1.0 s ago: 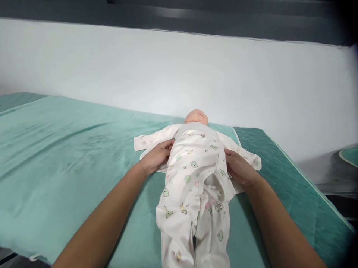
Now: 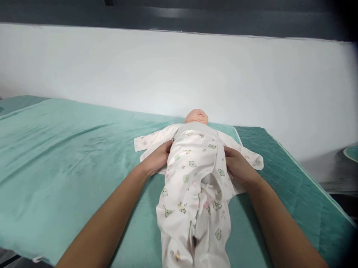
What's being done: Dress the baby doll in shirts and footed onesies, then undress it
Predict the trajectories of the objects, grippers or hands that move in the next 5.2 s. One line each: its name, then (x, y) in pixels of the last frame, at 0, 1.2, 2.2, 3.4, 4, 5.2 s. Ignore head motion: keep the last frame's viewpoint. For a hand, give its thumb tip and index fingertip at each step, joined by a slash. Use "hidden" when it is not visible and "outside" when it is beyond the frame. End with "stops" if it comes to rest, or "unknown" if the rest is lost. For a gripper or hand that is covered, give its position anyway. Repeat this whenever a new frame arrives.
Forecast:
right hand: (214, 159)/(208, 150) (214, 164)/(208, 155) (213, 165)/(207, 163) (211, 151)/(206, 146) (210, 152)/(206, 142) (213, 151)/(209, 146)

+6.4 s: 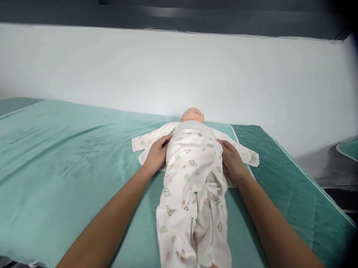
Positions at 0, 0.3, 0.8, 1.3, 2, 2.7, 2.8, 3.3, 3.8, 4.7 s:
white patterned baby pants: (193, 188) (192, 190) (191, 188) (191, 186) (190, 180) (189, 181) (189, 182) (189, 194) (187, 197) (194, 199)
left hand: (172, 142)/(176, 139) (171, 137)/(173, 136) (192, 131)/(190, 130) (192, 133)/(186, 132) (185, 127)/(181, 128) (178, 127)/(182, 128) (175, 129)/(181, 129) (161, 238)/(171, 234) outside outside
right hand: (217, 141)/(213, 144) (217, 142)/(217, 141) (208, 139)/(207, 136) (204, 137)/(204, 136) (203, 130)/(204, 134) (206, 129)/(203, 128) (211, 135)/(207, 131) outside/(192, 263) outside outside

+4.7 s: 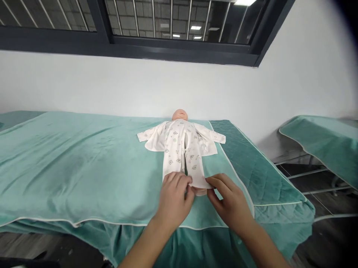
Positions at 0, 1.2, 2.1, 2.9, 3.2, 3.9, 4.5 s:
white patterned baby pants: (183, 150) (182, 158) (180, 160) (181, 159) (181, 159) (183, 155) (182, 154)
left hand: (188, 187)/(192, 186) (164, 139)/(164, 143) (162, 140)/(163, 145) (169, 143)/(165, 148) (164, 141)/(165, 147) (166, 151)/(171, 150) (173, 151)/(176, 147)
right hand: (209, 188)/(203, 183) (175, 120)/(176, 122) (169, 124)/(172, 120) (167, 128)/(169, 127) (167, 126)/(169, 125) (203, 150)/(200, 153) (197, 157)/(193, 158)

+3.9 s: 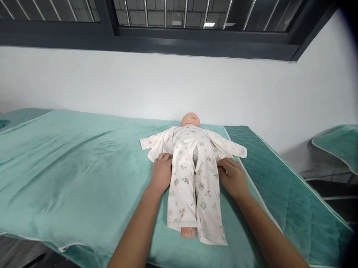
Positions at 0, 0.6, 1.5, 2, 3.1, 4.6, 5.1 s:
white patterned baby pants: (194, 171) (193, 170) (193, 174) (195, 174) (194, 180) stops
white patterned baby shirt: (167, 142) (167, 142) (167, 142) (167, 142) (167, 142) (199, 146) (192, 148)
left hand: (173, 164)/(178, 163) (181, 165)/(185, 160) (171, 181)/(175, 174) (178, 233)/(183, 223) (155, 187)/(159, 180) (190, 159)/(191, 160) (172, 145)/(175, 143)
right hand: (220, 168)/(216, 171) (211, 176)/(206, 176) (218, 186)/(212, 189) (205, 245)/(194, 222) (230, 194)/(223, 182) (234, 150)/(234, 150) (219, 147)/(213, 146)

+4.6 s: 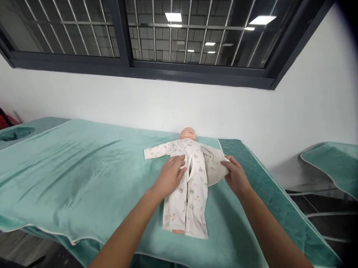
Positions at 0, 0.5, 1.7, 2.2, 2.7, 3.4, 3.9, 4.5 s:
left hand: (184, 167)/(186, 168) (172, 155)/(174, 154) (188, 136)/(190, 137) (187, 137)/(189, 138) stops
right hand: (220, 162)/(221, 161) (209, 159)/(204, 158) (192, 141)/(192, 143) (191, 141)/(190, 143) (192, 138)/(189, 138) (189, 141)/(190, 141) (192, 140)/(191, 141) (193, 141)/(188, 141)

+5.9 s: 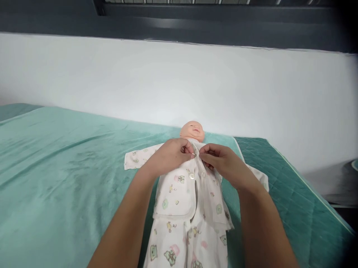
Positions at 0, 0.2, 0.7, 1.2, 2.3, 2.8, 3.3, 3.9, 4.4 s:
left hand: (193, 154)/(193, 157) (197, 151)/(195, 155) (197, 152)/(196, 155) (197, 153)/(193, 152) (193, 158)/(194, 154) (191, 165)/(190, 171) (195, 179)/(191, 184) (194, 176)/(192, 180) (198, 176)/(190, 179)
right hand: (201, 156)/(202, 160) (202, 154)/(201, 157) (200, 149)/(199, 155) (198, 152)/(197, 153) (199, 152)/(198, 152) (202, 156)/(200, 160) (198, 173)/(214, 183) (203, 182)/(216, 190) (203, 176)/(203, 188)

